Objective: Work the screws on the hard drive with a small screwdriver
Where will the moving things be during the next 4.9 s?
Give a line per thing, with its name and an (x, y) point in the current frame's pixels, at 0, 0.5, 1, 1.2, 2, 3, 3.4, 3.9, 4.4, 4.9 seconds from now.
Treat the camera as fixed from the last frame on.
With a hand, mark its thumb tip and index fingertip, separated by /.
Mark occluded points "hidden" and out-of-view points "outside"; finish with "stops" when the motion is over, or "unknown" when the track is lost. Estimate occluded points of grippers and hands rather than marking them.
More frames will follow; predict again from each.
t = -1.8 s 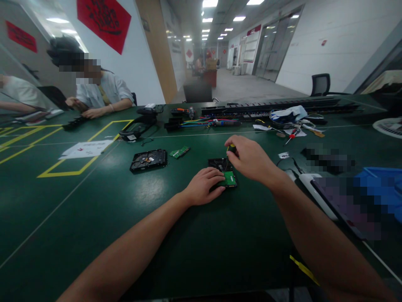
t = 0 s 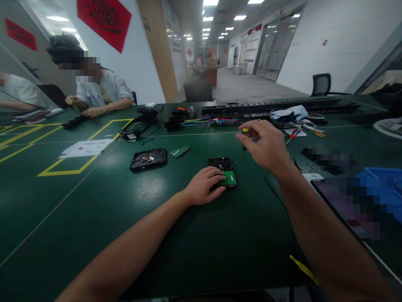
yellow and black screwdriver: (245, 138) (247, 156) (243, 168) (243, 167) (239, 168) (243, 158) (243, 159) (243, 160) (243, 159) (234, 163)
left hand: (224, 189)/(228, 179) (224, 192)/(221, 162) (223, 189)/(220, 163) (223, 190)/(220, 164) (225, 191)/(219, 162) (226, 191)/(229, 174) (225, 188)/(230, 174) (224, 189)/(229, 176) stops
right hand: (240, 134)/(240, 129) (239, 154)/(235, 152) (235, 170)/(232, 171) (235, 169)/(232, 171) (231, 168)/(225, 164) (237, 163)/(238, 162) (238, 163)/(238, 162) (239, 163)/(238, 163) (239, 163)/(238, 165) (228, 165)/(228, 167)

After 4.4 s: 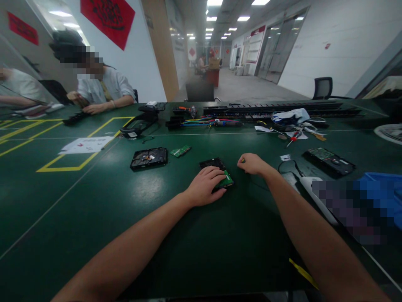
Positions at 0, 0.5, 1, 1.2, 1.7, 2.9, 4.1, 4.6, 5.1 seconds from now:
yellow and black screwdriver: (244, 161) (235, 164) (235, 165) (236, 164) (234, 166) (231, 167) (234, 167) stops
right hand: (240, 165)/(239, 167) (229, 167)/(229, 168) (229, 167)/(229, 169) (230, 166)/(230, 166) (228, 168)/(228, 169) (228, 169)/(226, 170) (229, 169)/(227, 170) (229, 170)/(228, 171) (230, 166)/(229, 168)

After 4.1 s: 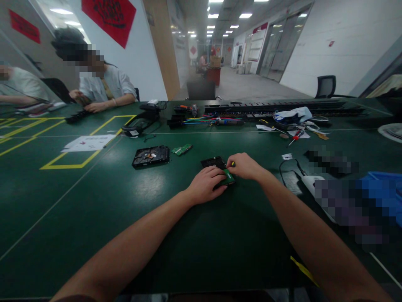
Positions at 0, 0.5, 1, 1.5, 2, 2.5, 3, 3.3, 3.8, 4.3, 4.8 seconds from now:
yellow and black screwdriver: (234, 165) (234, 165) (236, 163) (237, 163) (249, 158) (245, 152) (247, 151) (238, 148) (235, 151) stops
left hand: (226, 187)/(228, 180) (226, 188)/(228, 180) (226, 188)/(228, 181) (225, 188)/(228, 180) (224, 188)/(227, 180) (219, 188)/(223, 180) stops
right hand: (230, 168)/(228, 169) (230, 168)/(228, 169) (231, 165)/(229, 166) (232, 165)/(230, 166) (243, 153)/(239, 149) (240, 153)/(240, 143) (240, 158)/(252, 140) (232, 154)/(241, 136) (231, 157)/(238, 140) stops

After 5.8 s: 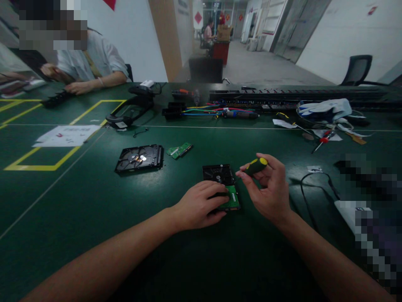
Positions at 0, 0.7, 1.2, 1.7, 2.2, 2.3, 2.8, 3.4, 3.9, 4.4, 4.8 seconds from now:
right hand: (243, 176)/(257, 154) (243, 177)/(256, 155) (244, 177)/(257, 153) (243, 178)/(256, 157) (242, 175)/(253, 151) (242, 174)/(254, 150) (241, 173)/(254, 149) (238, 175)/(248, 152) (241, 172)/(252, 147) (239, 175)/(249, 151) (238, 174)/(246, 150)

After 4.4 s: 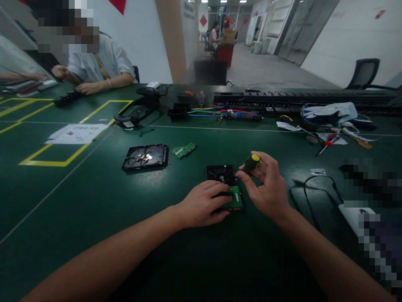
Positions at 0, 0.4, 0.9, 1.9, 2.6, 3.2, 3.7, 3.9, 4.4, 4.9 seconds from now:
yellow and black screwdriver: (248, 167) (247, 167) (250, 162) (251, 164) (252, 161) (257, 164) (264, 177) stops
left hand: (227, 213)/(232, 200) (228, 213)/(232, 201) (228, 213)/(232, 201) (228, 213)/(233, 201) (228, 212)/(232, 201) (228, 212)/(232, 201) (227, 214)/(232, 200) (229, 214)/(232, 192) (171, 161)/(170, 164) (166, 164)/(167, 163)
right hand: (241, 175)/(252, 152) (240, 174)/(249, 152) (243, 172)/(254, 147) (243, 172)/(254, 151) (245, 167)/(257, 149) (246, 171)/(262, 154) (253, 172)/(261, 164) (252, 170)/(258, 164) stops

